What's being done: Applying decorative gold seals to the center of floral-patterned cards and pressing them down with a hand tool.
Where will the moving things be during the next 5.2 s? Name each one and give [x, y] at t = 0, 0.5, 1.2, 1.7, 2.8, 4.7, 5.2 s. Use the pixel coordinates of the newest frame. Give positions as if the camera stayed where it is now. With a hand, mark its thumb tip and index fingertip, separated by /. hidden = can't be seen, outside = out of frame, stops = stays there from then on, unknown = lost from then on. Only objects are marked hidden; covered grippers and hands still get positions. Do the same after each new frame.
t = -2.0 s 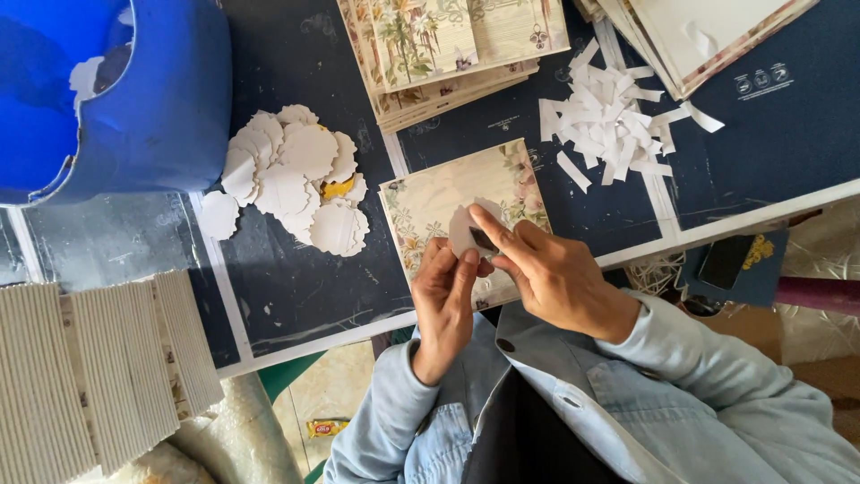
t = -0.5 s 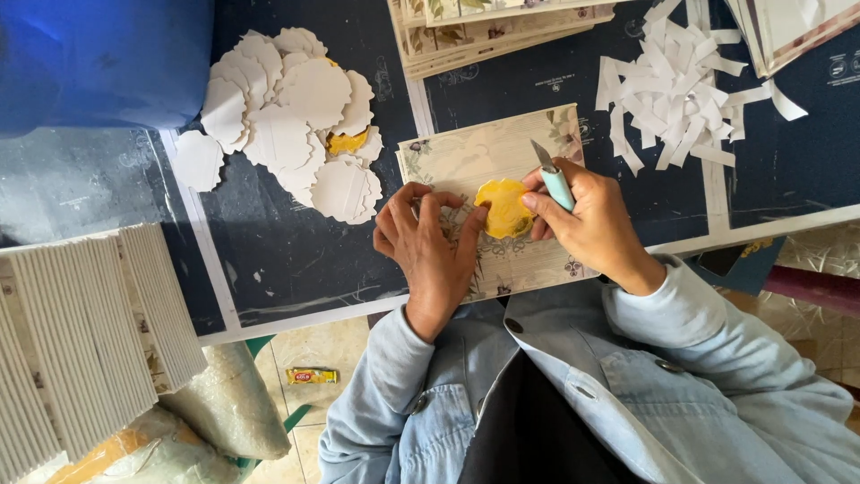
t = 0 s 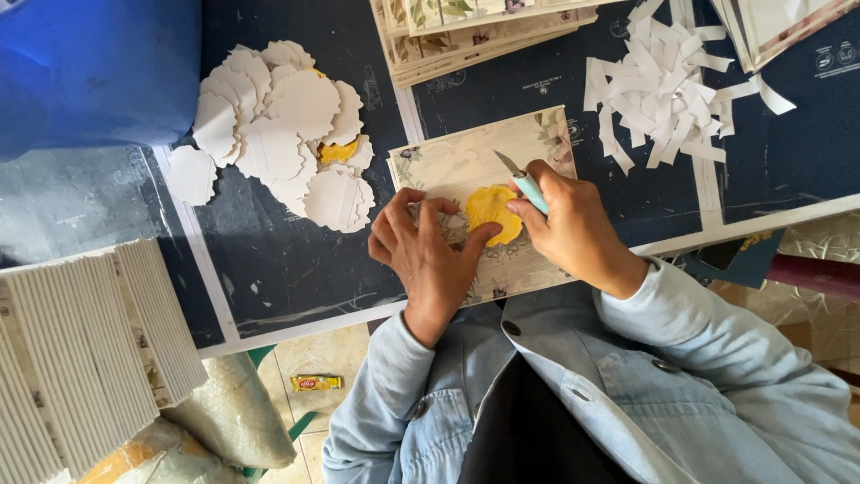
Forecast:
mint green utility knife: [528, 188] [563, 206] [615, 233] hidden [526, 191] [662, 51] [662, 51]
gold seal with white back: [336, 199] [328, 195] [368, 217] [488, 225] [489, 213] hidden hidden
floral gatefold card: [490, 11] outside [495, 215] [485, 182] stops
left hand: [493, 223]/[451, 215] [363, 195]/[298, 197] [372, 237]/[372, 204] [484, 245]/[500, 256] [478, 219]/[462, 237] unknown
right hand: [511, 198]/[516, 187] outside [592, 254]/[602, 223] [515, 232]/[492, 186] [509, 201]/[508, 186] unknown

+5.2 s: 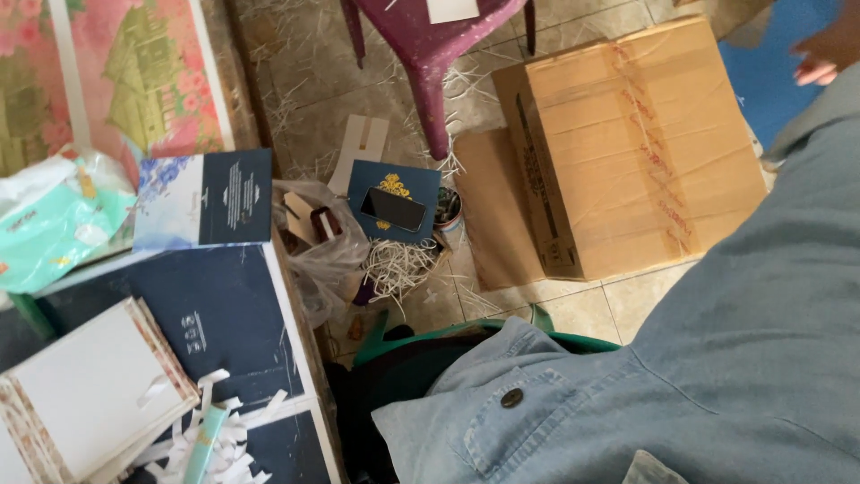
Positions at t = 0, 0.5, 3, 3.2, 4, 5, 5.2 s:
mint green utility knife: [204, 444] [204, 444] [204, 444] [204, 444] [204, 444] outside hidden
stack of cream-backed floral cards: hidden hidden outside [118, 304] outside stops
right hand: [787, 57]/[794, 73] [549, 138]/[553, 116] outside [206, 261]/[199, 245] outside outside outside

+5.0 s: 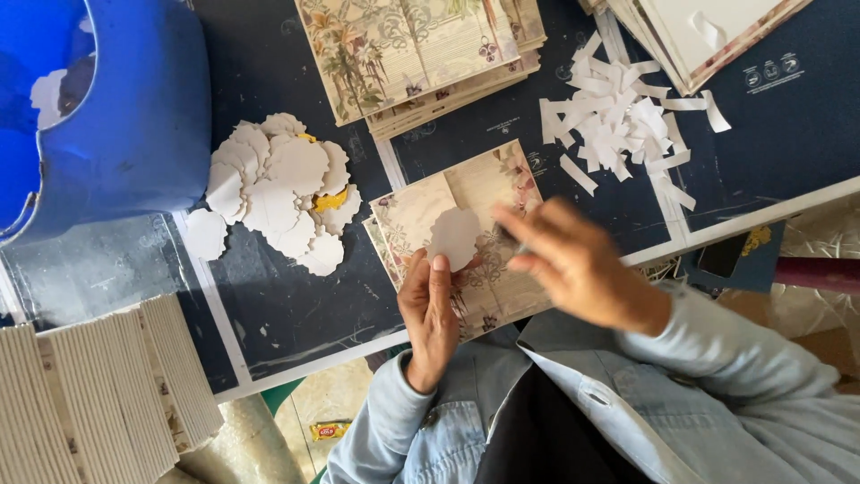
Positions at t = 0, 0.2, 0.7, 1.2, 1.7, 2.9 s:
mint green utility knife: [508, 237] hidden hidden hidden [509, 274] [495, 232]
gold seal with white back: [453, 238] [466, 242] [486, 263] [495, 265] [494, 241] [473, 249]
left hand: [439, 260]/[465, 268] [467, 271]/[470, 271] [487, 286]/[490, 293] [496, 284]/[501, 288] [498, 270]/[486, 209] [460, 243]/[440, 268]
right hand: [514, 251]/[506, 203] [495, 267]/[464, 236] [516, 275]/[484, 244] [543, 253]/[519, 221] [513, 276]/[503, 238] [488, 236]/[488, 227]

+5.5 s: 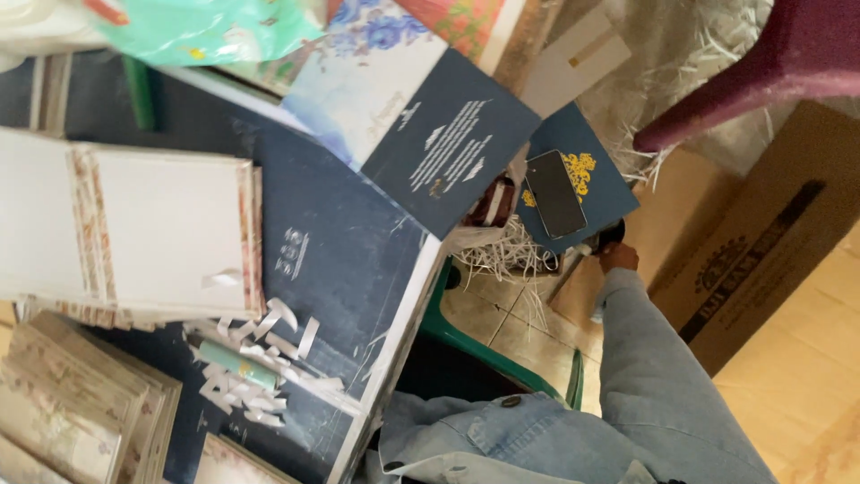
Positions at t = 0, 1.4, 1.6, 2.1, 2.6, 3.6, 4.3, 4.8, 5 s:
red, white and blue tin can: [609, 237] [594, 286] [493, 412] outside outside outside outside outside outside
plastic-wrapped bundle of tools: hidden [567, 326] [478, 451] outside outside outside outside outside [553, 436]
right hand: [600, 251]/[604, 250] [643, 362]/[634, 354] outside/[549, 468] outside outside unknown

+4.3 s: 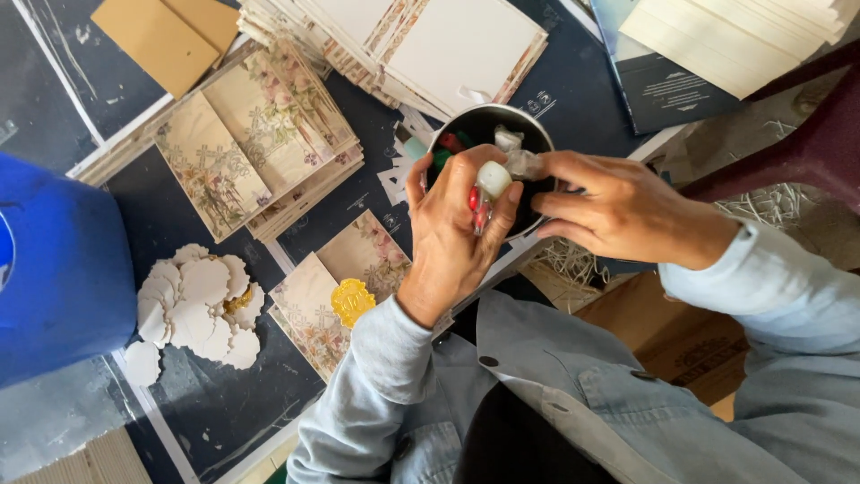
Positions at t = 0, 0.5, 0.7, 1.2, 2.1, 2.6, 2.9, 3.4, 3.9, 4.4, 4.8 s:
floral gatefold card: [251, 140] [251, 140] [251, 140] [251, 140] [251, 140] [251, 140] [251, 140] [251, 140] [251, 140] [270, 183] [356, 297]
red, white and blue tin can: [490, 168] [642, 237] [755, 281] [721, 288] [682, 302] [673, 285] [678, 262] hidden hidden hidden hidden
plastic-wrapped bundle of tools: [493, 181] [634, 239] [747, 255] [730, 273] [703, 304] [700, 290] [680, 270] hidden hidden hidden hidden
left hand: [512, 188]/[503, 166] [600, 298]/[543, 161] [550, 252]/[516, 184] [509, 267]/[517, 217] [525, 256]/[507, 221] [528, 251]/[509, 219] [526, 254]/[508, 218] [528, 256]/[516, 220] [367, 316]/[336, 285] [231, 336]/[208, 328] [157, 353]/[107, 376]
right hand: [535, 234]/[539, 209] [671, 315]/[675, 287] [770, 332]/[772, 320] [712, 303]/[713, 302] [678, 314]/[678, 314] [673, 300]/[673, 295] [645, 274]/[647, 270] [711, 287]/[713, 281] [400, 174]/[387, 137] [309, 188]/[239, 185] [385, 248]/[372, 224]

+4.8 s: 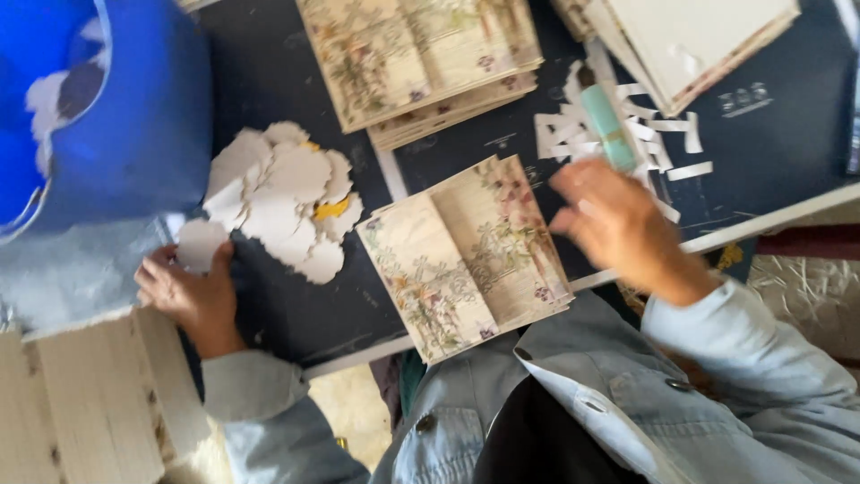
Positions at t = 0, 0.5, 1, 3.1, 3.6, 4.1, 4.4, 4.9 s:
mint green utility knife: [605, 124] [612, 112] [477, 259] [744, 176] [729, 179] [757, 190] outside [789, 206]
gold seal with white back: [202, 246] [295, 278] [451, 248] hidden hidden [468, 265] stops
left hand: [231, 243]/[176, 253] [305, 285]/[279, 263] [433, 261]/[463, 250] unknown
right hand: [552, 217]/[554, 185] [616, 134]/[628, 123] [489, 277]/[464, 235] [731, 177]/[766, 165] [736, 178]/[757, 169] [749, 174]/[765, 176] outside [768, 185]/[770, 199]

